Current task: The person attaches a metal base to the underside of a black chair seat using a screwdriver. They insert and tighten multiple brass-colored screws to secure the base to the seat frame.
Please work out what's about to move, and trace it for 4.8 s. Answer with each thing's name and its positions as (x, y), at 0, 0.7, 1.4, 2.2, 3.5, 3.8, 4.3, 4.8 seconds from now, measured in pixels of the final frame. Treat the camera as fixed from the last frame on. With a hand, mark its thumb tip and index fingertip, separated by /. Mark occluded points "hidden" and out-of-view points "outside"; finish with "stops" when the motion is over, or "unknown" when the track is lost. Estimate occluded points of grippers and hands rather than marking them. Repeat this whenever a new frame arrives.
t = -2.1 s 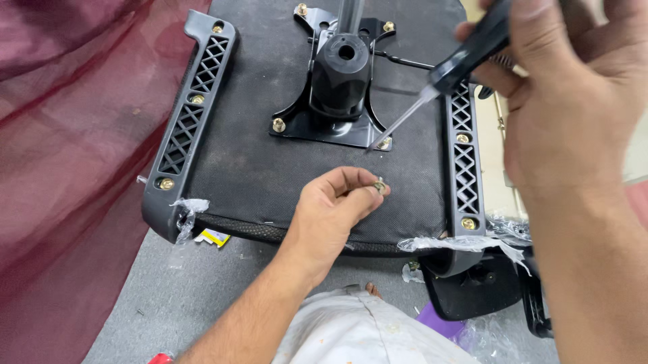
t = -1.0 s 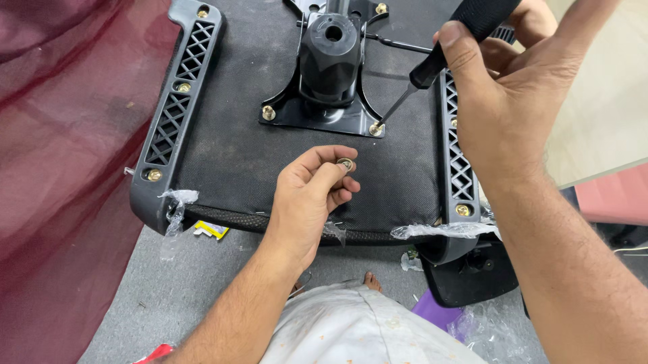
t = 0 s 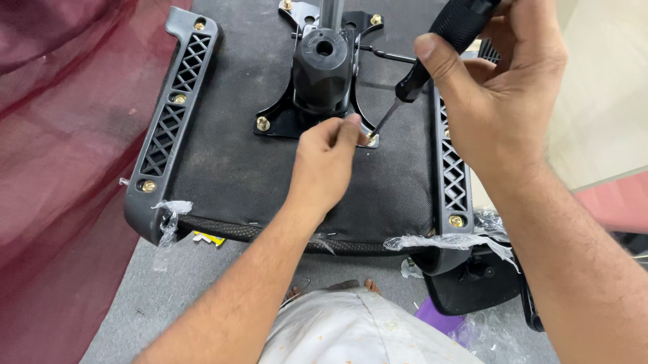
black-handled screwdriver: (412, 84) (423, 84) (408, 76) (405, 81) (411, 84) (413, 85) (508, 133) (484, 171)
left hand: (355, 122)/(363, 143) (380, 141)/(372, 136) (381, 137)/(364, 137) stops
right hand: (429, 45)/(462, 15) (432, 54)/outside (431, 41)/outside (409, 45)/outside (409, 50)/outside (415, 56)/(467, 4) (512, 34)/(522, 8) (441, 135)/(462, 105)

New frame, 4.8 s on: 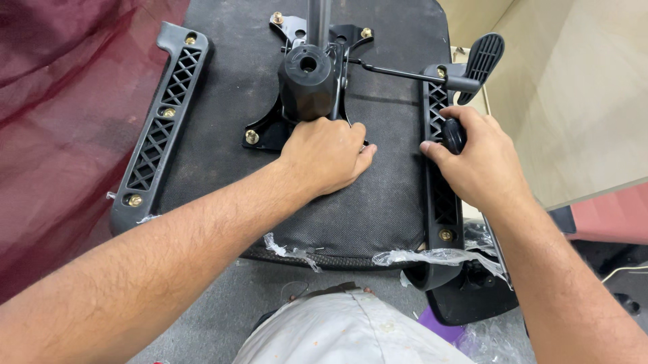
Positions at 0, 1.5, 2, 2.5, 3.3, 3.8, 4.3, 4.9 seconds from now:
black-handled screwdriver: (471, 182) (477, 202) (474, 201) (473, 202) (472, 202) (491, 198) (444, 176) (552, 234)
left hand: (371, 150)/(347, 147) (369, 148)/(347, 153) (369, 148)/(345, 153) (366, 151)/(338, 147) (366, 147)/(343, 145) (342, 128)/(341, 165) (395, 158)/(400, 196) (399, 182)/(406, 160)
right hand: (427, 146)/(447, 115) (417, 164)/(451, 122) (416, 164)/(448, 121) (416, 163)/(446, 123) (415, 165)/(444, 123) (433, 149)/(457, 132) (403, 182)/(406, 182) (518, 164)/(526, 147)

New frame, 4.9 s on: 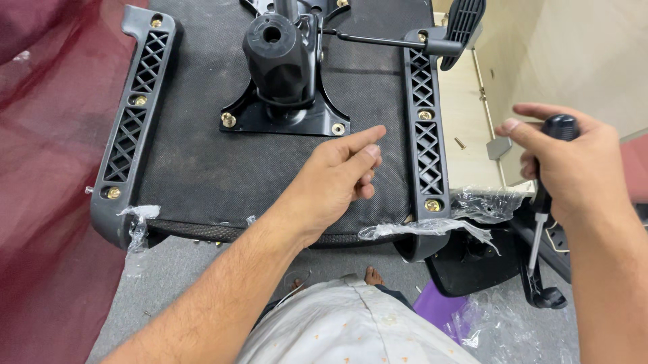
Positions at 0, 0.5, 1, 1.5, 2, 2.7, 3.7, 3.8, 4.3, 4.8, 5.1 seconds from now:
black-handled screwdriver: (544, 194) (428, 122) (396, 124) (394, 141) (401, 148) (391, 124) (356, 107) (356, 108) (356, 111) (358, 106) (361, 107)
brass screw with washer: hidden (366, 122) (350, 124) (353, 130) (356, 145) (349, 134) (340, 122) (340, 121) (339, 123) stops
left hand: (381, 150)/(389, 129) (358, 129)/(369, 114) (340, 129)/(350, 120) (339, 132)/(347, 128) (341, 147)/(362, 139) (328, 152)/(342, 161) (347, 156)/(338, 125) (348, 155)/(340, 126) (338, 147)/(334, 124) (334, 141)/(331, 121) (333, 141)/(331, 121)
right hand: (505, 125)/(515, 106) (372, 132)/(373, 112) (357, 135)/(357, 121) (357, 139)/(358, 121) (362, 152)/(367, 138) (354, 140)/(362, 134) (348, 121)/(347, 110) (347, 122)/(348, 107) (338, 126)/(359, 119) (345, 126)/(347, 113) (343, 131)/(349, 113)

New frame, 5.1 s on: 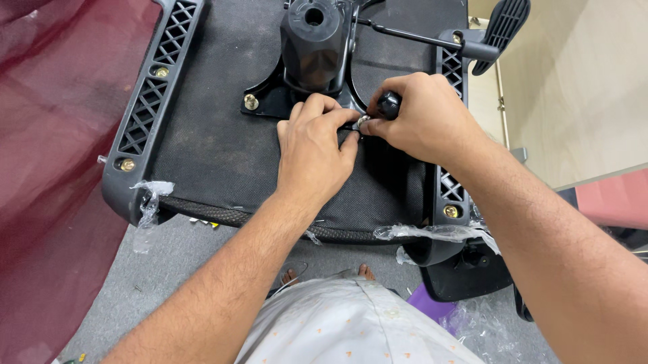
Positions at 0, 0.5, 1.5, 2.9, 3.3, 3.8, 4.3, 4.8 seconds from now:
black-handled screwdriver: (389, 106) (387, 108) (381, 107) (379, 113) (494, 71) (429, 67) (414, 58) (409, 56)
left hand: (355, 137)/(355, 117) (357, 137)/(355, 115) (354, 134)/(356, 113) (349, 130)/(354, 112) (361, 130)/(359, 116) (368, 127)/(364, 121) stops
right hand: (367, 129)/(375, 111) (364, 128)/(369, 110) (360, 124)/(381, 114) (362, 128)/(376, 113) outside/(477, 26) outside/(493, 21) outside (450, 4)/outside

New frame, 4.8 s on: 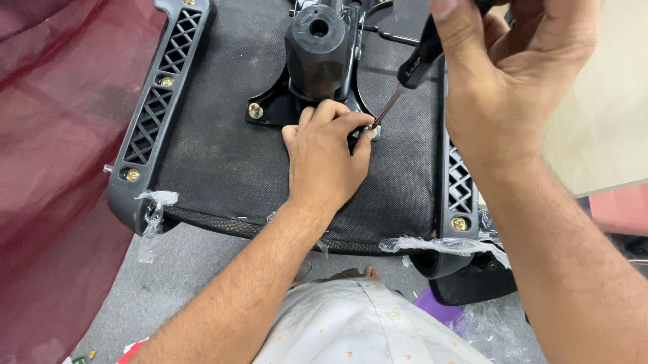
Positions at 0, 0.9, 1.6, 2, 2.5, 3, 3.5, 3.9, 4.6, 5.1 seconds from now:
black-handled screwdriver: (415, 69) (415, 71) (414, 72) (415, 69) (424, 66) (431, 72) (440, 64) (435, 64) (433, 59) (417, 63)
right hand: (458, 18)/outside (461, 11)/outside (423, 13)/outside (433, 16)/outside (416, 8)/outside (420, 11)/outside (469, 26)/outside (449, 20)/outside (457, 5)/outside (413, 5)/outside

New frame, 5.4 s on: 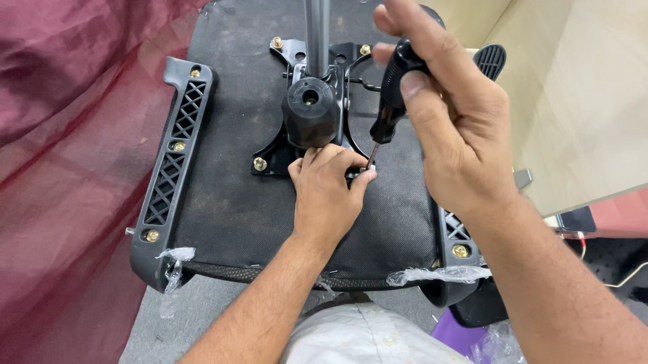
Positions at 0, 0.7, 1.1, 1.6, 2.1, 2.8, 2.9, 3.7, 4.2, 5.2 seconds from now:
black-handled screwdriver: (385, 123) (387, 121) (387, 126) (383, 130) (401, 124) (387, 121) (386, 123) (387, 114) (389, 121) (402, 120)
right hand: (373, 86)/(388, 41) (381, 90)/(397, 34) (394, 89)/(408, 28) (378, 96)/(416, 46) (398, 62)/(409, 33) (383, 83)/(395, 36) (388, 96)/(402, 43) (398, 72)/(408, 13) (382, 91)/(397, 46) (405, 75)/(418, 29)

